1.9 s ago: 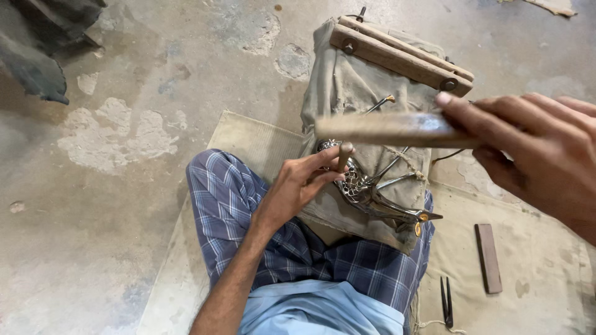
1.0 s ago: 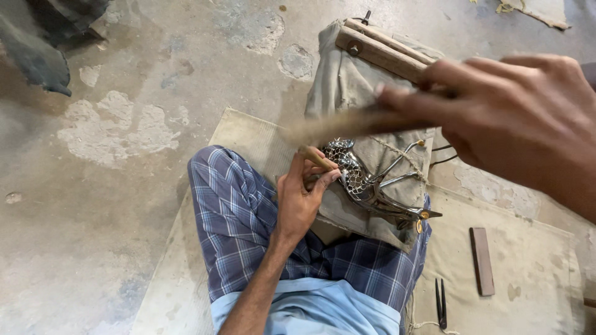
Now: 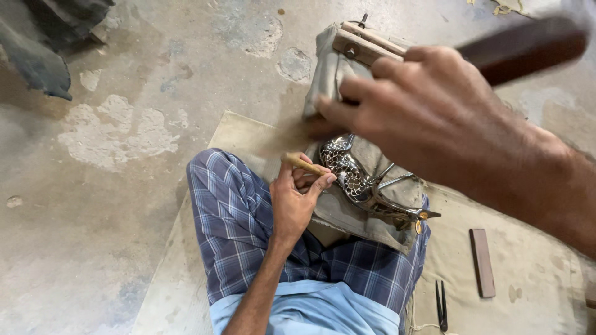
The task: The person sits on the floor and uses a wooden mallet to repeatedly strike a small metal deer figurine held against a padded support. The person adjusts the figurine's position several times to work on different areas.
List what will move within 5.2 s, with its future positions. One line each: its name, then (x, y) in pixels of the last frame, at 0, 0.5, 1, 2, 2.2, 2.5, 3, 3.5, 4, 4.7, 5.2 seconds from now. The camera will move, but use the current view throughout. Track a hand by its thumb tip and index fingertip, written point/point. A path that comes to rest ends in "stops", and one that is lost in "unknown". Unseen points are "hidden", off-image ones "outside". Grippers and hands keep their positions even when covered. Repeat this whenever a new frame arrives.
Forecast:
long wooden mallet stick: (428, 91) (445, 100) (458, 103) (434, 86) (392, 95) (414, 103) (465, 117) (467, 135) (469, 181) (487, 170) (485, 141)
small wooden punch: (307, 166) (309, 168) (318, 168) (307, 163) (309, 164) (321, 159) (322, 158) (335, 154) (355, 159) (361, 163) (346, 152)
left hand: (330, 175)/(312, 162) (332, 177)/(315, 166) (334, 179)/(322, 161) (330, 172)/(312, 160) (332, 172)/(317, 160) (339, 174)/(328, 154) (338, 175)/(329, 150) (341, 173)/(332, 137) (342, 176)/(354, 148) (346, 179)/(363, 152) (345, 174)/(348, 139)
right hand: (375, 118)/(331, 95) (387, 117)/(347, 98) (416, 120)/(368, 104) (381, 96)/(345, 74) (376, 100)/(319, 74) (402, 121)/(368, 77) (441, 123)/(400, 100) (472, 149)/(440, 114) (460, 190)/(440, 155) (482, 183)/(470, 152) (484, 168)/(480, 117)

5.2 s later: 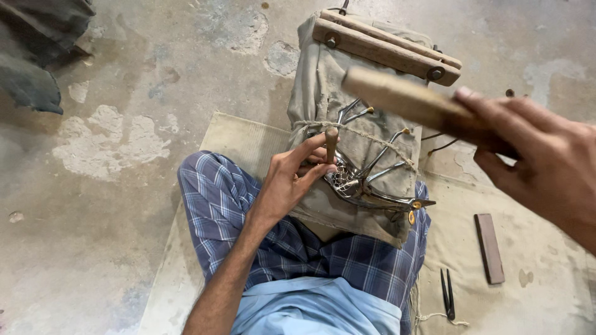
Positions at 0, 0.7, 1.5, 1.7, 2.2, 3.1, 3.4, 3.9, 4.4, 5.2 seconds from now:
long wooden mallet stick: (475, 124) (454, 108) (453, 122) (455, 124) (457, 146) (422, 105) (415, 108) (405, 106) (418, 114) (461, 162)
small wooden punch: (332, 147) (319, 142) (323, 145) (325, 144) (308, 154) (299, 160) (300, 157) (306, 150) (314, 148) (329, 171)
left hand: (333, 170)/(333, 133) (330, 165)/(319, 133) (331, 167)/(326, 133) (330, 168)/(321, 133) (319, 171)/(310, 142) (317, 170)/(305, 149) (316, 167)/(300, 144) (322, 169)/(311, 140) (323, 170)/(319, 139) (326, 184)/(328, 174)
right hand: (477, 152)/(467, 98) (458, 132)/(428, 88) (475, 138)/(432, 105) (466, 139)/(427, 103) (455, 151)/(413, 128) (412, 111)/(351, 106) (402, 117)/(345, 104) (420, 122)/(367, 91) (429, 141)/(391, 89) (479, 185)/(442, 157)

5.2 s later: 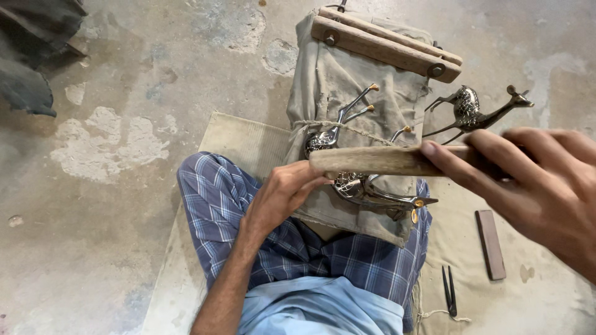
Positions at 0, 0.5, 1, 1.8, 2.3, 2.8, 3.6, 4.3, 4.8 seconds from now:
long wooden mallet stick: (461, 161) (476, 142) (442, 107) (462, 155) (438, 234) (471, 194) (495, 168) (511, 131) (509, 133)
small wooden punch: (329, 173) (304, 144) (311, 147) (326, 163) (341, 149) (370, 153) (372, 151) (362, 154) (359, 153)
metal deer figurine: (347, 181) (347, 181) (347, 181) (347, 181) (359, 179) (379, 188) stops
left hand: (326, 186)/(328, 176) (318, 163)/(307, 134) (323, 168)/(312, 134) (323, 175)/(329, 156) (355, 175)/(338, 131) (382, 181)/(368, 135) (375, 177)/(371, 134) (371, 179)/(361, 142) (372, 180)/(355, 146)
right hand: (480, 184)/(441, 156) (480, 165)/(453, 125) (458, 136)/(433, 88) (488, 172)/(446, 146) (421, 248)/(424, 217) (446, 217)/(458, 183) (484, 183)/(479, 145) (497, 142)/(466, 109) (503, 147)/(475, 109)

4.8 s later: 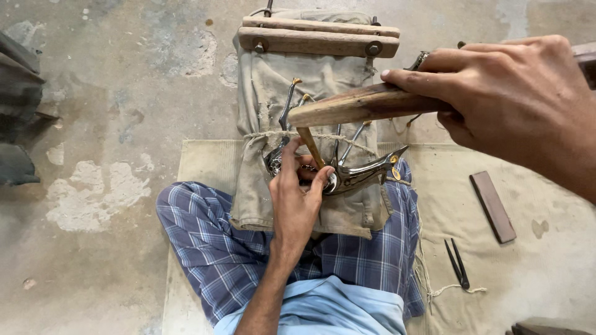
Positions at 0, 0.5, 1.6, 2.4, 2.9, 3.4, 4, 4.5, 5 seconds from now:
long wooden mallet stick: (442, 90) (438, 86) (462, 130) (467, 186) (459, 147) (422, 80) (452, 103) (465, 135) (516, 187)
small wooden punch: (311, 147) (310, 146) (342, 148) (354, 157) (318, 148) (314, 150) (328, 146) (348, 153) (372, 182)
left hand: (330, 170)/(305, 140) (331, 166)/(304, 134) (342, 168)/(338, 128) (346, 176)/(359, 145) (334, 173)/(313, 138) (332, 174)/(309, 142) (337, 174)/(324, 138) (344, 179)/(344, 139) (349, 196)/(374, 173)
right hand: (441, 105)/(402, 74) (434, 100)/(399, 66) (464, 151)/(432, 114) (465, 194)/(470, 164) (456, 160)/(431, 124) (421, 109)/(379, 47) (456, 122)/(424, 85) (472, 155)/(456, 107) (482, 177)/(517, 155)

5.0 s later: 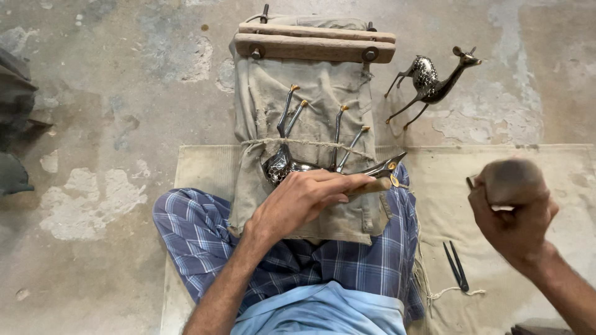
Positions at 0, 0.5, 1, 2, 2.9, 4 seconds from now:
long wooden mallet stick: (510, 191) (475, 170) (451, 139) (439, 104) (462, 164) (468, 143)
small wooden punch: (368, 187) (334, 156) (329, 153) (317, 151) (348, 172) (335, 160)
left hand: (345, 202)/(369, 178) (332, 181)/(329, 146) (331, 180)/(325, 143) (326, 178)/(315, 145) (336, 195)/(347, 161) (331, 186)/(329, 149)
right hand: (476, 181)/(510, 159) (472, 184)/(480, 144) (457, 162)/(437, 117) (439, 130)/(407, 77) (459, 178)/(453, 148) (467, 169)/(464, 116)

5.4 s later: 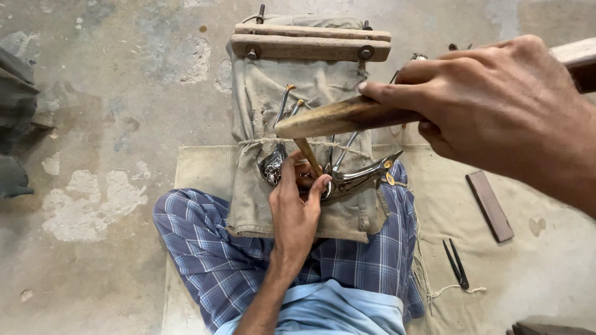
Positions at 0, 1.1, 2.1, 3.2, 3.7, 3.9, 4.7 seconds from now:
long wooden mallet stick: (438, 96) (417, 93) (465, 136) (467, 161) (457, 198) (445, 210) (445, 191)
small wooden punch: (309, 156) (307, 165) (315, 163) (356, 163) (377, 175) (383, 181) (330, 158)
left hand: (327, 178)/(305, 152) (328, 184)/(305, 159) (332, 184)/(308, 158) (347, 182)/(353, 147) (353, 194)/(377, 164) (345, 193)/(379, 172) (333, 186)/(326, 149)
right hand: (426, 114)/(385, 93) (402, 107)/(352, 73) (449, 143)/(405, 108) (461, 179)/(449, 138) (453, 212)/(470, 181) (439, 231)/(455, 198) (440, 202)/(421, 170)

